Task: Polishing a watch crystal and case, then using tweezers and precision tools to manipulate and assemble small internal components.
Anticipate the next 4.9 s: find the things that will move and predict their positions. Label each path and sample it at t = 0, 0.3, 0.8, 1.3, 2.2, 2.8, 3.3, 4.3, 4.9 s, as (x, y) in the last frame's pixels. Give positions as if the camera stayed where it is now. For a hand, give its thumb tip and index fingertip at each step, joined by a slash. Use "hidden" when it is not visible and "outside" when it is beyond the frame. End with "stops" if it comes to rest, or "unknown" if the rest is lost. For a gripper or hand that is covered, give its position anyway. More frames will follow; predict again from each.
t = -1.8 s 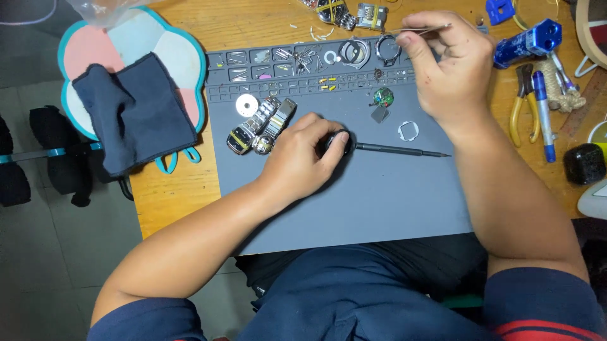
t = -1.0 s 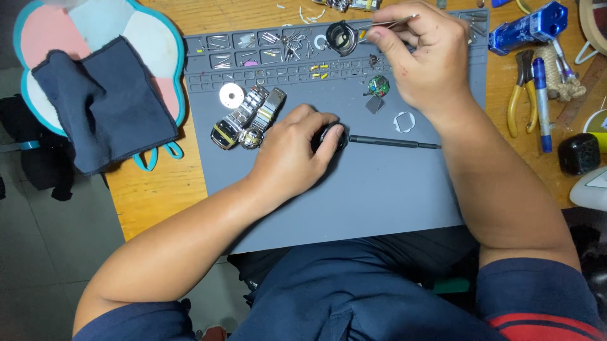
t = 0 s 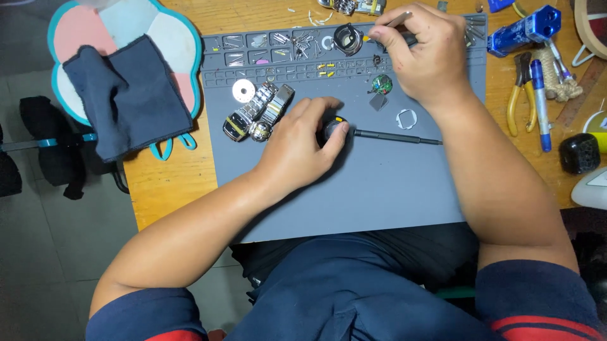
metal tweezers: (391, 25) (395, 26) (407, 26) (396, 72) (386, 129) (412, 126) (424, 137) (409, 132) (380, 155)
dark blue polishing cloth: (126, 98) (126, 98) (126, 98) (132, 94) (346, 146) (333, 145) (333, 148) (342, 163) (339, 160)
small yellow watch button: (366, 39) (368, 42) (367, 46) (341, 99) (339, 141) hidden hidden hidden hidden
left hand: (344, 128)/(338, 108) (345, 154)/(343, 131) (265, 225)/(273, 216) (178, 125)/(164, 115) (323, 130)/(334, 131) (315, 128)/(321, 118) (314, 126)/(321, 128) (323, 151)/(348, 135) (324, 143)/(345, 127)
right hand: (373, 23)/(379, 29) (377, 24)/(380, 31) (390, 19)/(391, 31) (373, 66)/(375, 69) (363, 135)/(369, 127) (385, 133)/(390, 124) (421, 147)/(413, 130) (393, 137)/(407, 124) (363, 153)/(366, 148)

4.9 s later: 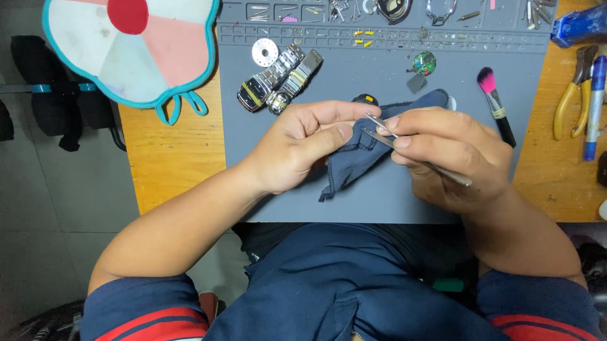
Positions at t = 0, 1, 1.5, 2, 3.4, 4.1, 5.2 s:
metal tweezers: (419, 154) (438, 151) (437, 134) (436, 138) (421, 135) (418, 134) (405, 132)
dark blue polishing cloth: (362, 150) (358, 159) (358, 155) (352, 159) (359, 159) stops
left hand: (350, 129)/(376, 112) (356, 139)/(366, 129) (353, 139)/(360, 131) (353, 141)/(356, 131) (343, 138)/(344, 137) (345, 127)/(347, 129) (346, 134)/(347, 136)
right hand: (398, 149)/(403, 143) (425, 154)/(437, 141) (418, 138)/(431, 122) (409, 139)/(426, 129) (396, 139)/(396, 125) (391, 133)/(389, 124) (410, 131)/(403, 124)

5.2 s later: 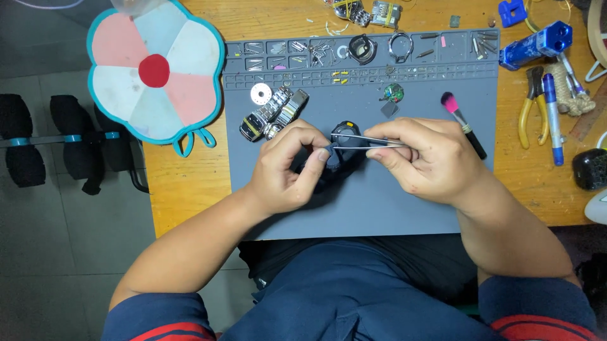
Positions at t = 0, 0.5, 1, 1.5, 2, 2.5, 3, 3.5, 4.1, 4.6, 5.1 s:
metal tweezers: (372, 143) (365, 148) (365, 145) (368, 145) (371, 155) (365, 148) (361, 147) (374, 155) (395, 169) (392, 179) (389, 181)
dark blue polishing cloth: (337, 166) (334, 168) (337, 166) (336, 166) (339, 162) (333, 181) (331, 185) (328, 197) (325, 184) (326, 180) (323, 202)
left hand: (324, 147)/(326, 149) (318, 153)/(322, 153) (323, 147)/(324, 145) (324, 150)/(324, 147) (330, 167)/(336, 161) (326, 144)/(332, 134) (329, 143)/(339, 141) (334, 161)/(340, 164) (318, 142)/(322, 158) (313, 143)/(315, 157) (332, 148)/(335, 163)
right hand: (375, 142)/(370, 136) (370, 150)/(363, 142) (364, 143)/(363, 140) (364, 142)/(362, 147) (361, 149)/(360, 165) (365, 147)/(360, 143) (366, 147)/(363, 141) (376, 153)/(373, 147) (412, 170)/(393, 160) (389, 173)/(388, 174) (340, 195)/(334, 183)

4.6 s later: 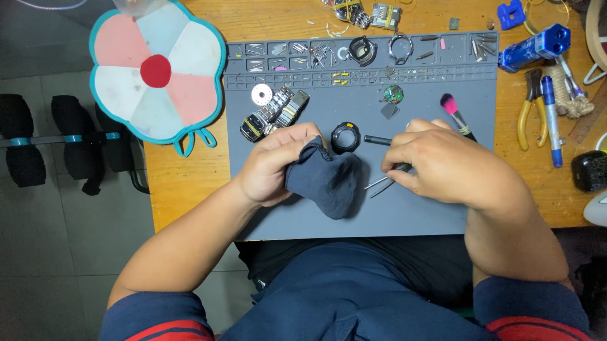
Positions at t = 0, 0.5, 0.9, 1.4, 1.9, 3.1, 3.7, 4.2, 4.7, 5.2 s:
dark blue polishing cloth: (325, 180) (322, 202) (332, 198) (336, 204) (332, 203) (352, 196) (353, 194) (352, 196) (346, 187) (346, 187)
left hand: (312, 143)/(314, 157) (331, 149)/(334, 164) (331, 151)/(335, 166) (337, 167)/(340, 181) (339, 170)/(343, 185) (340, 167)/(346, 177) (339, 173)/(343, 173) (341, 173)/(341, 173) (330, 162)/(336, 165) (329, 158)/(346, 160)
right hand: (388, 174)/(387, 175) (339, 195)/(333, 184) (343, 176)/(337, 172) (351, 170)/(342, 174) (362, 164)/(351, 182) (351, 169)/(344, 172) (349, 171)/(351, 174) (352, 171)/(350, 170) (349, 164)/(347, 159) (350, 160)/(342, 147)

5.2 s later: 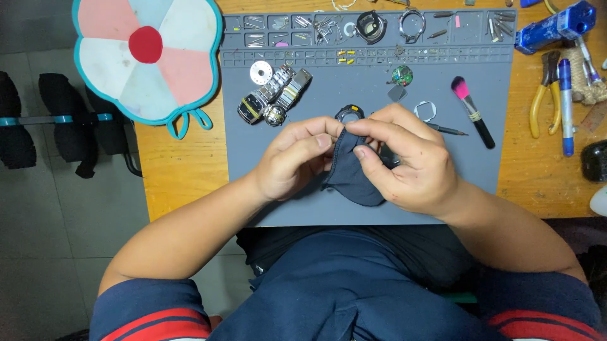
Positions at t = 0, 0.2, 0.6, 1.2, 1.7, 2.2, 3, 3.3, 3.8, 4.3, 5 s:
dark blue polishing cloth: (353, 170) (352, 171) (352, 167) (351, 188) (359, 177) (357, 177) (353, 172) (350, 168) (309, 185) (324, 182) (323, 184)
left hand: (336, 139)/(353, 141) (343, 146)/(352, 140) (339, 134)/(351, 126) (344, 140)/(349, 128) (353, 155)/(360, 132) (348, 147)/(355, 136) (345, 154)/(355, 152) (343, 150)/(351, 150) (301, 186)/(292, 178) (312, 184)/(317, 172) (314, 186)/(310, 176)
right hand: (359, 141)/(351, 126) (363, 139)/(354, 121) (364, 142)/(367, 137) (355, 139)/(348, 135) (371, 131)/(363, 137) (366, 128)/(360, 136) (367, 146)/(362, 146) (370, 150)/(364, 149) (356, 127)/(360, 129) (347, 123)/(341, 121) (335, 129)/(337, 129)

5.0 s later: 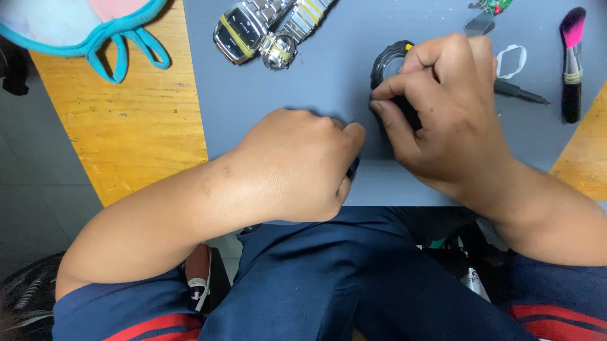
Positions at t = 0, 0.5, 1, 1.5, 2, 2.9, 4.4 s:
dark blue polishing cloth: (349, 170) (350, 170) (350, 170) (351, 171) (351, 174) (299, 225) (321, 218)
small yellow watch button: (390, 89) (384, 88) (383, 88) (360, 93) (360, 93) (360, 93) (427, 79)
black watch case with yellow tab: (394, 67) (394, 67) (394, 67) (394, 67) (395, 68) (396, 67) (427, 60)
left hand: (336, 173)/(331, 156) (335, 170)/(332, 155) (331, 171)/(332, 156) (335, 170)/(332, 155) (335, 172)/(337, 153) (345, 145)/(336, 131) (423, 89)/(421, 86)
right hand: (379, 90)/(384, 93) (391, 84)/(398, 83) (388, 83)/(392, 85) (389, 84)/(390, 86) (379, 78)/(364, 88) (399, 87)/(395, 101) (431, 78)/(438, 73)

